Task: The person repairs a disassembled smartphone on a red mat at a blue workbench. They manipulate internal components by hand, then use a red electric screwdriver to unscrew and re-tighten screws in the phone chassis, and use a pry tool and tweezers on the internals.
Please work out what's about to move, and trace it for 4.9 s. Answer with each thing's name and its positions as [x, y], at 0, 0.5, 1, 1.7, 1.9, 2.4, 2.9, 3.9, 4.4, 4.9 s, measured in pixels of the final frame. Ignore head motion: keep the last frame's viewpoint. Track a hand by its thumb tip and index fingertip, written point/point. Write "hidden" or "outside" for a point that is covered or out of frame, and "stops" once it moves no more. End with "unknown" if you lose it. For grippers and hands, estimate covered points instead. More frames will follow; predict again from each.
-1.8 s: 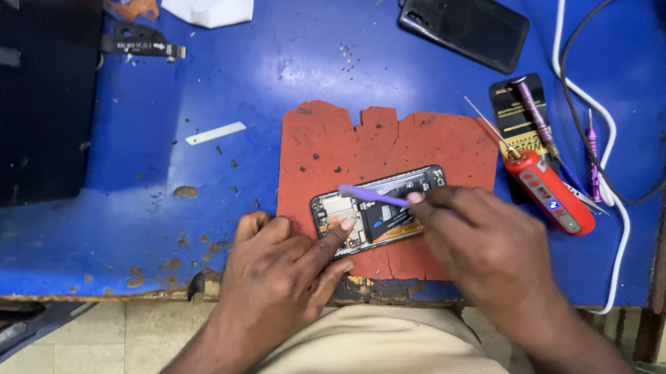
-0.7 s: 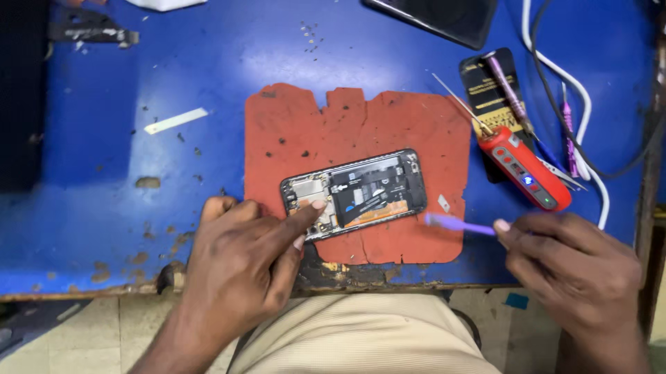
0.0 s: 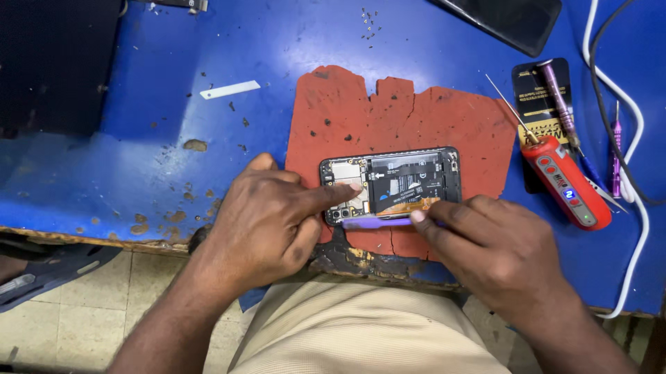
purple toothbrush: [406, 221] [436, 219] [401, 229] [364, 233] [354, 228] [406, 245] [581, 126] stops
thin silver cutter blade: [230, 89] [230, 89] [230, 89] [230, 89] [230, 89] [230, 89] [230, 89] [244, 95] [218, 68] [202, 76]
left hand: [311, 218]/[351, 191] [316, 228]/[355, 195] [325, 230]/[357, 195] [302, 219]/[353, 179] [316, 215]/[348, 182] [310, 214]/[344, 180] [298, 197]/[319, 160] [234, 95]/[229, 89] [208, 70]/[212, 54] [199, 76]/[200, 76]
right hand: [430, 234]/[424, 219] [472, 236]/[464, 221] [440, 244]/[439, 225] [415, 256]/[401, 228] [404, 258]/[393, 233] [455, 269]/[448, 247] [566, 178]/[570, 170] [478, 204]/[493, 187] [488, 207]/[498, 200] [506, 206]/[518, 203]

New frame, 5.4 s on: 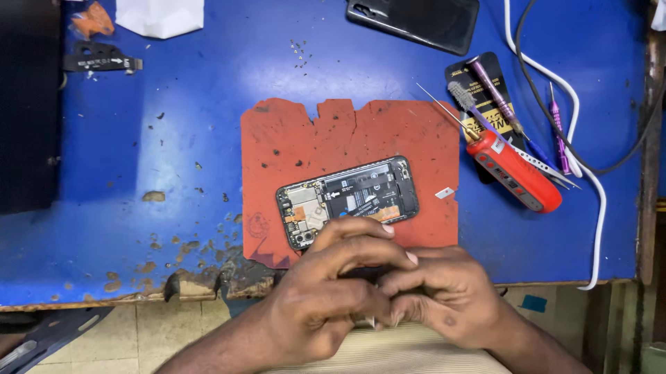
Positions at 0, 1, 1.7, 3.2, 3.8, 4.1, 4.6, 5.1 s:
opened smartphone chassis: [347, 202] [334, 201] [323, 205] [318, 217] stops
thin silver cutter blade: [253, 162] [431, 213] [424, 225] stops
red electric screwdriver: [513, 171] [513, 171] [498, 170] [468, 249] [466, 247] [461, 244] [459, 243] [455, 261]
left hand: [367, 314]/[388, 309] [338, 246]/[320, 178] [343, 241]/[304, 187] [354, 247]/[389, 187] [354, 247]/[388, 186] [353, 243]/[388, 183] [355, 245]/[388, 183] [357, 240]/[388, 184]
right hand: [392, 305]/[383, 290] [439, 222]/[440, 211] [476, 184]/[504, 140] [445, 257]/[464, 216] [439, 258]/[459, 215] [441, 252]/[455, 211] [441, 251]/[454, 210] [438, 267]/[457, 222]

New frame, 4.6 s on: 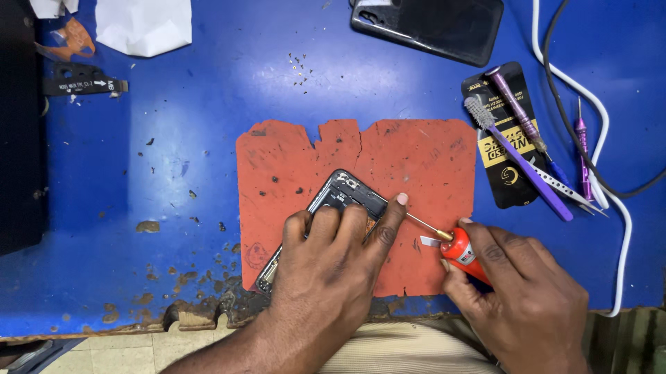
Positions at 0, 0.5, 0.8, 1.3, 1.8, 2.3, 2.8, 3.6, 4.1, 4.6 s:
red electric screwdriver: [471, 259] [467, 276] [462, 266] [472, 263] [472, 249] stops
left hand: [361, 259]/[397, 195] [363, 253]/[397, 196] [357, 263]/[388, 205] [362, 267]/[379, 208] [366, 257]/[391, 195] stops
right hand: [451, 262]/[467, 221] [448, 278]/[470, 232] [441, 278]/[468, 229] [449, 274]/[470, 224] [453, 256]/[463, 212] stops

